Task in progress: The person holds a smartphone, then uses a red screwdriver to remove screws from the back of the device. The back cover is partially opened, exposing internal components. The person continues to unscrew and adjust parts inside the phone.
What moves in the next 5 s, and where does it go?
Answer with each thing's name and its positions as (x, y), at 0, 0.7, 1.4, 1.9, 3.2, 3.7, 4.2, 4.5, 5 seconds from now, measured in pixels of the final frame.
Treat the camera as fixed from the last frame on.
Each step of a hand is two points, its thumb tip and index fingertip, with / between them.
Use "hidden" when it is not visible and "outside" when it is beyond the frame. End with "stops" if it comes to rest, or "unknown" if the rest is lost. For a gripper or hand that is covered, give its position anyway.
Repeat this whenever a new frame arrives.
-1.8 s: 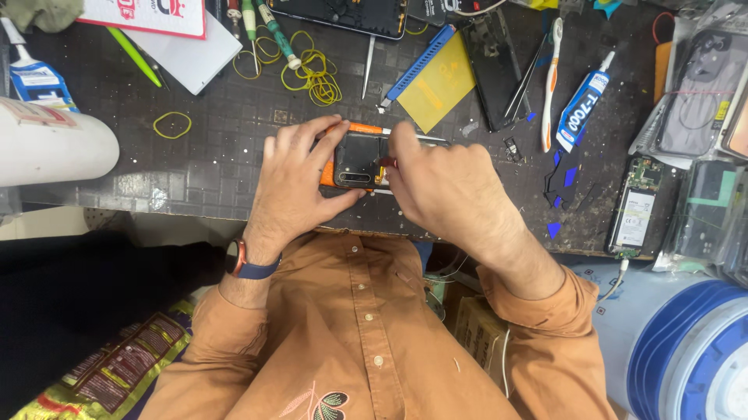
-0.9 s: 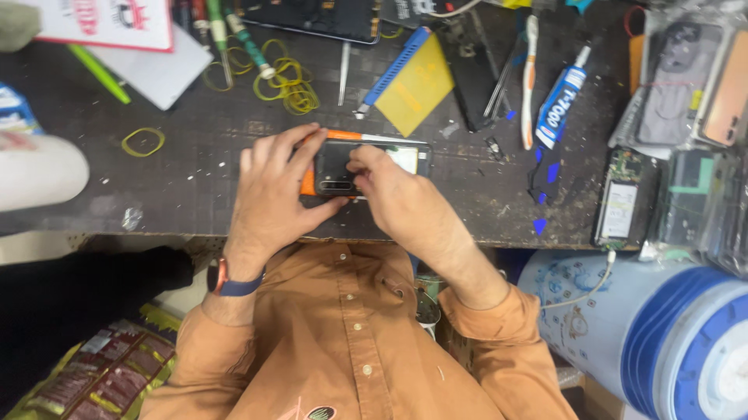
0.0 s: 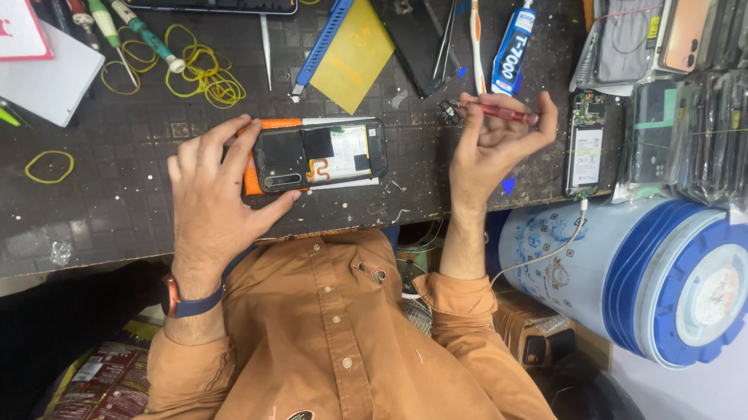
red precision screwdriver: (500, 112) (482, 108) (352, 105) (353, 106) (355, 106) (326, 125) (311, 118) (301, 113) (302, 122)
left hand: (294, 197)/(256, 125) (296, 198)/(253, 126) (293, 199)/(251, 124) (293, 198)/(250, 125) (293, 199)/(251, 123) (295, 198)/(252, 124) (293, 196)/(245, 122) (328, 413)/(318, 372) (317, 267)/(326, 243)
right hand: (479, 103)/(545, 91) (464, 96)/(515, 86) (321, 114)/(378, 58) (319, 116)/(376, 61) (322, 118)/(378, 66) (307, 129)/(332, 94) (289, 127)/(291, 112) (308, 117)/(317, 98) (311, 123)/(325, 105)

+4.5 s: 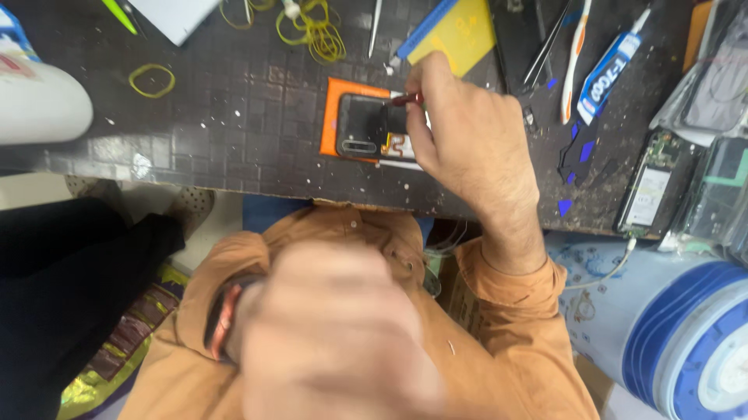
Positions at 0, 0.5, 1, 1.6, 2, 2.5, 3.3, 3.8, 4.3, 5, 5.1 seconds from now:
red precision screwdriver: (404, 100) (403, 109) (415, 104) (399, 100) (393, 106) hidden hidden hidden (598, 172) (599, 162) (600, 161)
left hand: (401, 389)/(407, 348) (402, 250)/(420, 228) (450, 290)/(335, 248) (370, 164)/(331, 76) (371, 178)/(354, 92) (370, 177)/(357, 100) (370, 175)/(359, 97) (370, 178)/(352, 88) (373, 180)/(356, 101) stops
right hand: (409, 106)/(426, 90) (411, 112)/(430, 98) (414, 109)/(443, 96) (401, 105)/(424, 83) (389, 101)/(414, 77) (385, 101)/(405, 85) (384, 104)/(417, 75) (392, 121)/(389, 88) (562, 147)/(654, 170) (576, 137)/(653, 144) (578, 135)/(652, 145)

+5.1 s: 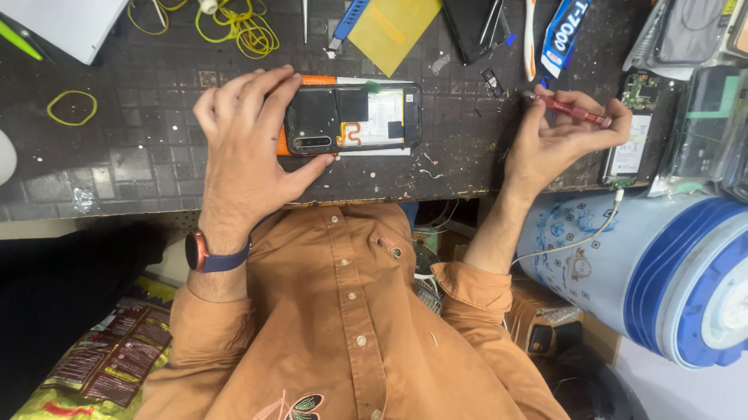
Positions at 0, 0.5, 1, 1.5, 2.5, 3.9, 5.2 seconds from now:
red precision screwdriver: (573, 111) (417, 98) (349, 77) (347, 80) hidden hidden hidden
left hand: (329, 164)/(297, 82) (326, 163)/(280, 74) (325, 164)/(283, 76) (323, 163)/(283, 76) (321, 158)/(288, 94) (324, 167)/(283, 85) (326, 175)/(302, 94)
right hand: (547, 85)/(626, 85) (386, 105)/(470, 66) (319, 93)/(380, 37) (315, 96)/(376, 41) (262, 108)/(268, 87) (286, 108)/(299, 79) (307, 148)/(282, 103)

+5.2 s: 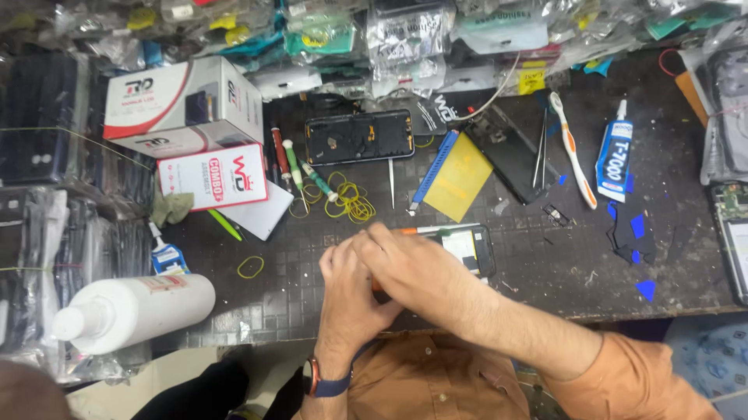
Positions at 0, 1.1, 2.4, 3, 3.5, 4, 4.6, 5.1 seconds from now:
red precision screwdriver: hidden (624, 252) (468, 251) (456, 247) (451, 250) (454, 252) (449, 257) (412, 269)
left hand: (407, 296)/(386, 241) (414, 286)/(383, 228) (406, 287)/(375, 229) stops
right hand: (388, 273)/(371, 246) (596, 235)/(656, 239) (449, 259)/(491, 225) (435, 259)/(474, 214) (431, 263)/(470, 218) (432, 263)/(472, 222) (429, 268)/(464, 231) (416, 276)/(414, 263)

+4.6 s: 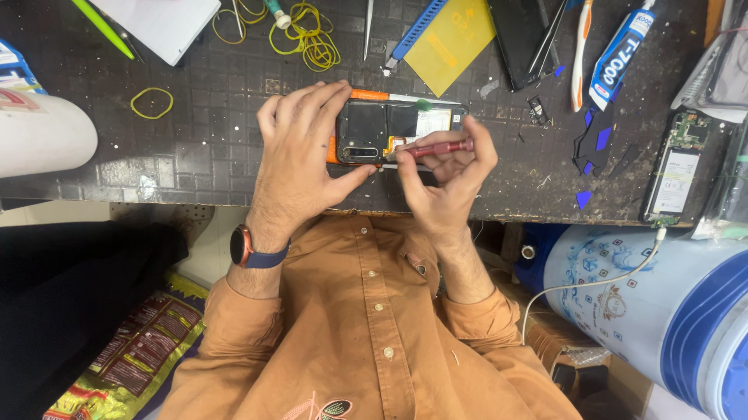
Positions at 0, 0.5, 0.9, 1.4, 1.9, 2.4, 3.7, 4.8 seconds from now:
red precision screwdriver: (436, 148) (397, 158) (394, 158) (390, 158) hidden hidden (389, 163) (586, 177)
right hand: (404, 155)/(468, 119) (395, 166)/(406, 151) (395, 171)/(417, 156) (397, 164)/(415, 141) (394, 169)/(419, 149) (394, 168)/(424, 147) (387, 180)/(417, 161) (565, 161)/(614, 174)

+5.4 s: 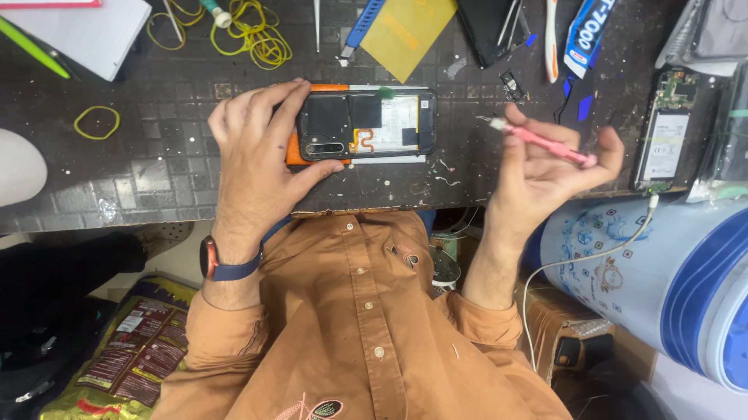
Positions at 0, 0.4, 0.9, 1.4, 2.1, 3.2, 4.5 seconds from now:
red precision screwdriver: (545, 142) (394, 112) (371, 98) (368, 106) hidden hidden hidden
right hand: (511, 131)/(601, 127) (363, 130)/(433, 74) (343, 121)/(398, 59) (340, 126)/(391, 69) (327, 151)/(329, 131) (328, 152)/(341, 122) (349, 158)/(350, 122)

